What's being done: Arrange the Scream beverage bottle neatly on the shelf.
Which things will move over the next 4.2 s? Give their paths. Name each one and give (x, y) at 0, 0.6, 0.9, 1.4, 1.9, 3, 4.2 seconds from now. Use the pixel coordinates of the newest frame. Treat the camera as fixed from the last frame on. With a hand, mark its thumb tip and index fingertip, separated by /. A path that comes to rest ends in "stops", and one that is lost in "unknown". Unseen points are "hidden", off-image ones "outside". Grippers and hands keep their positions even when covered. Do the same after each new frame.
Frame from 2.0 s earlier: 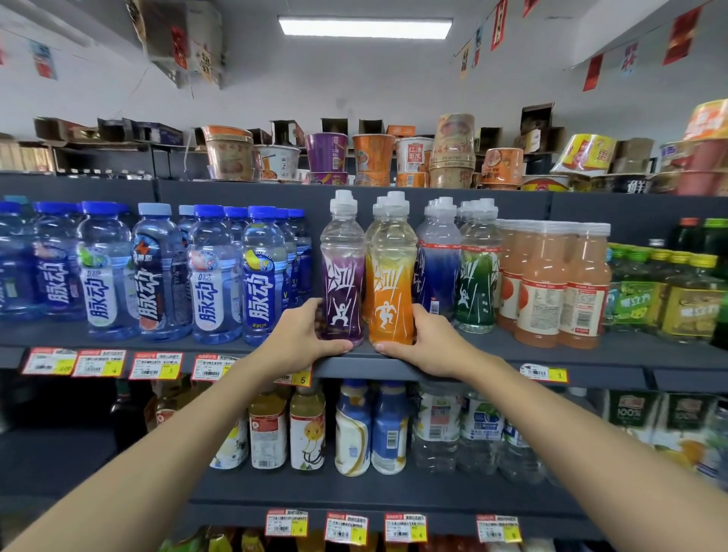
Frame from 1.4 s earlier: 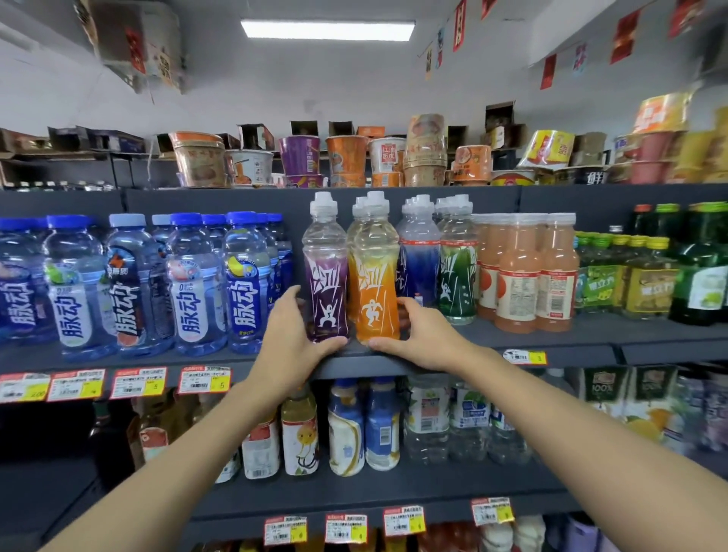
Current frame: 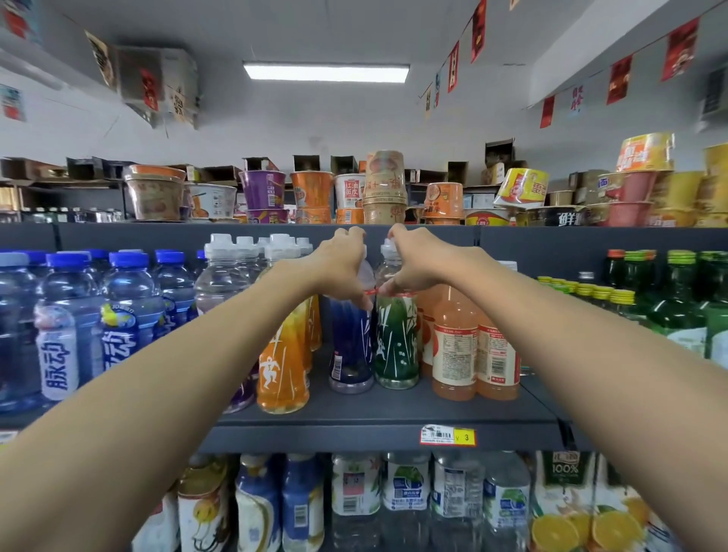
green Scream bottle: (397, 319) (404, 324) (400, 323) (400, 323) (405, 326) (412, 327) (412, 327)
left hand: (374, 310)/(362, 239) (386, 315)/(364, 225) (369, 315)/(363, 230) (366, 313)/(364, 229) (363, 311)/(365, 226) (374, 210)/(372, 229) (365, 244)/(363, 240)
right hand: (378, 296)/(391, 234) (383, 303)/(393, 228) (391, 305)/(392, 229) (381, 312)/(390, 230) (392, 313)/(395, 230) (393, 217)/(389, 229) (380, 246)/(392, 245)

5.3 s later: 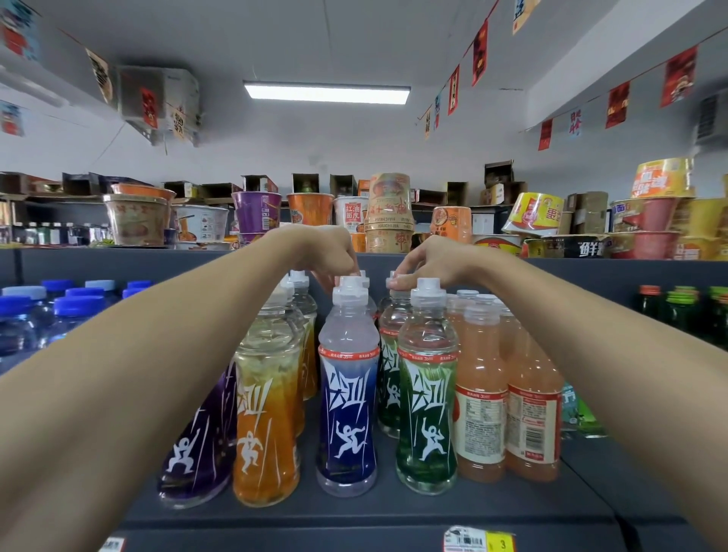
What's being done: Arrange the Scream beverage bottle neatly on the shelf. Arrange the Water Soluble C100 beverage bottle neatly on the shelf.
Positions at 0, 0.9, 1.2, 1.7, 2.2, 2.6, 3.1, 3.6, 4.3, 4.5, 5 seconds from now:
green Scream bottle: (428, 388) (428, 388) (428, 388) (426, 386) (421, 389) (420, 388) (419, 381) (418, 380) (415, 380) stops
left hand: (340, 271)/(353, 283) (372, 267)/(369, 265) (363, 251)/(346, 274) (381, 356)/(375, 300) (388, 354)/(389, 280) (389, 467)/(327, 346) (382, 494)/(344, 398) (383, 497)/(346, 400) (386, 506)/(327, 411) (460, 523)/(428, 454) (517, 452)/(452, 402)
right hand: (387, 282)/(396, 284) (396, 265)/(394, 267) (425, 237)/(415, 261) (396, 301)/(405, 293) (393, 296)/(400, 284) (391, 397)/(450, 319) (398, 502)/(431, 410) (398, 501)/(436, 405) (407, 502)/(441, 407) (497, 452)/(505, 425) (524, 446)/(534, 412)

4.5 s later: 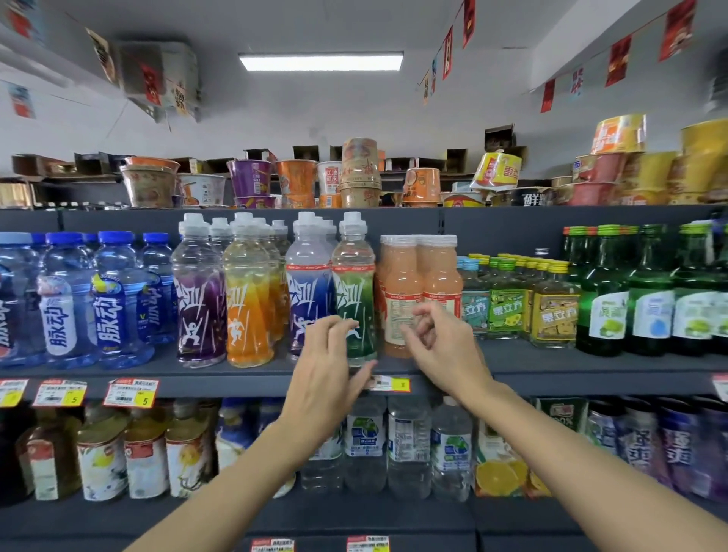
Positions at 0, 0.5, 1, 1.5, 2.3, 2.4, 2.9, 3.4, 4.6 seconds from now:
peach C100 bottle: (403, 296) (407, 293) (444, 299) (459, 300) (466, 301) (472, 301) (486, 297) (484, 294) (488, 305)
peach C100 bottle: (442, 293) (443, 294) (487, 299) (503, 299) (506, 301) (513, 300) (530, 297) stops
left hand: (370, 365)/(350, 323) (425, 334)/(381, 303) (465, 339)/(426, 303) (474, 343)/(438, 306) (488, 345)/(447, 313) (484, 346)/(456, 314) (494, 337)/(472, 319) (495, 331)/(477, 322) (415, 281)/(403, 223)
right hand: (402, 327)/(412, 313) (431, 332)/(448, 315) (473, 336)/(499, 314) (484, 340)/(514, 311) (500, 345)/(517, 312) (507, 345)/(523, 315) (519, 342)/(548, 318) (519, 336)/(546, 316) (440, 255)/(434, 232)

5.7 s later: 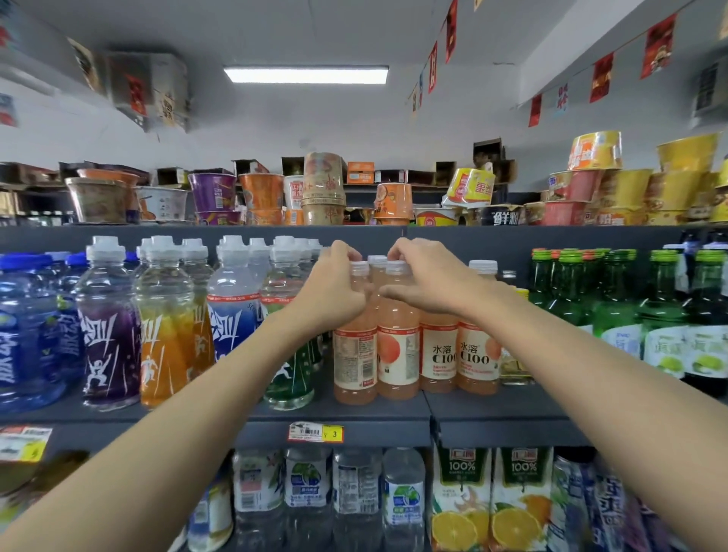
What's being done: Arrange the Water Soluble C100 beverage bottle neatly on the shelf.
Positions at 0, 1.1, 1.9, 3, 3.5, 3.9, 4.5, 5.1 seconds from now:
peach C100 bottle: (355, 333) (365, 340) (368, 339) (452, 342) (452, 341) (452, 348) stops
peach C100 bottle: (398, 331) (410, 337) (414, 338) (504, 342) stops
left hand: (374, 286)/(359, 256) (376, 309)/(372, 261) (387, 344)/(373, 259) (475, 350)/(456, 256) (473, 360)/(436, 258) (428, 347)/(397, 265) (351, 308)/(352, 249) (354, 278)/(352, 253)
right hand: (376, 290)/(389, 257) (397, 296)/(392, 255) (393, 299)/(400, 253) (494, 303)/(522, 258) (492, 307)/(526, 262) (430, 283)/(446, 241) (388, 279)/(384, 248) (390, 273)/(382, 259)

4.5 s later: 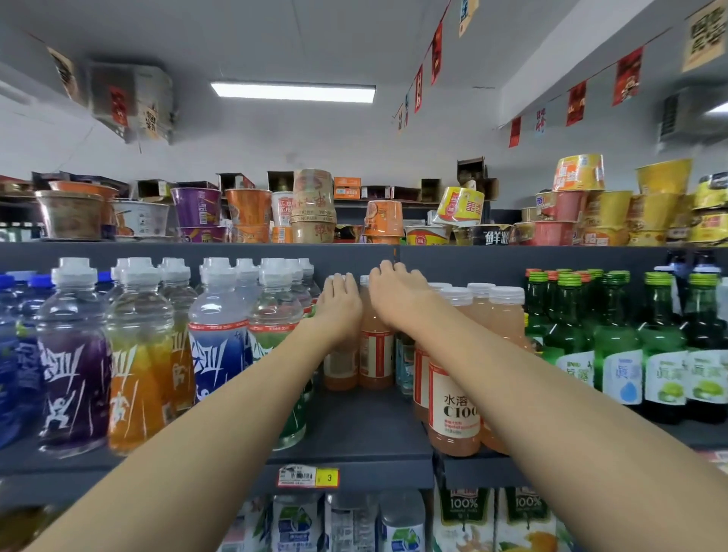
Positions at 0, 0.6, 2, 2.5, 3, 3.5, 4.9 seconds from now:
peach C100 bottle: (377, 335) (377, 332) (379, 340) (377, 339) (378, 338) (377, 336) (393, 329)
left hand: (344, 331)/(345, 269) (347, 300)/(345, 273) (346, 320)/(356, 298) (351, 327)/(353, 298) (344, 322)/(339, 279) (340, 317)/(346, 286) (412, 315)/(408, 297)
right hand: (383, 301)/(379, 268) (385, 295)/(377, 280) (379, 311)/(388, 293) (372, 308)/(382, 290) (383, 303)/(372, 297) (375, 294)/(367, 287) (401, 280)/(403, 274)

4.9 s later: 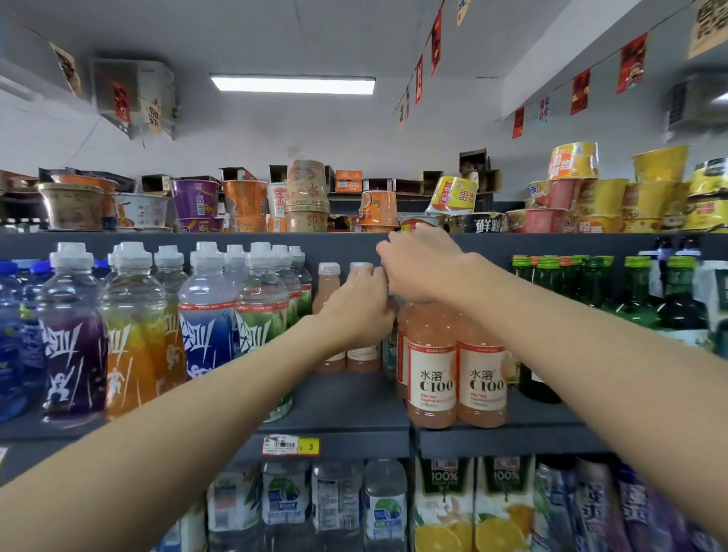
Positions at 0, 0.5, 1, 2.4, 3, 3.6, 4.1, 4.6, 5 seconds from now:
peach C100 bottle: (404, 341) (404, 341) (404, 341) (404, 341) (404, 341) (404, 341) (404, 341) (416, 338) (353, 345)
peach C100 bottle: hidden hidden hidden (460, 335) (460, 335) (460, 335) (460, 335) (460, 336) (400, 344)
peach C100 bottle: (432, 348) (435, 350) (431, 350) (331, 336) (327, 330) stops
peach C100 bottle: (481, 349) (485, 350) (478, 349) (375, 333) (367, 329) (366, 328) (369, 328) (369, 328) hidden
left hand: (394, 298)/(391, 282) (447, 301)/(428, 259) (454, 345)/(432, 266) (338, 351)/(336, 268) (324, 330)/(330, 273) (334, 333)/(333, 268) (444, 339)/(424, 247) (438, 338)/(427, 263) (375, 349)/(366, 268)
right hand: (382, 263)/(385, 258) (455, 259)/(443, 249) (461, 276)/(461, 266) (366, 348)/(370, 271) (360, 337)/(363, 268) (355, 329)/(359, 261) (454, 296)/(450, 255) (444, 295)/(449, 262) (384, 299)/(388, 263)

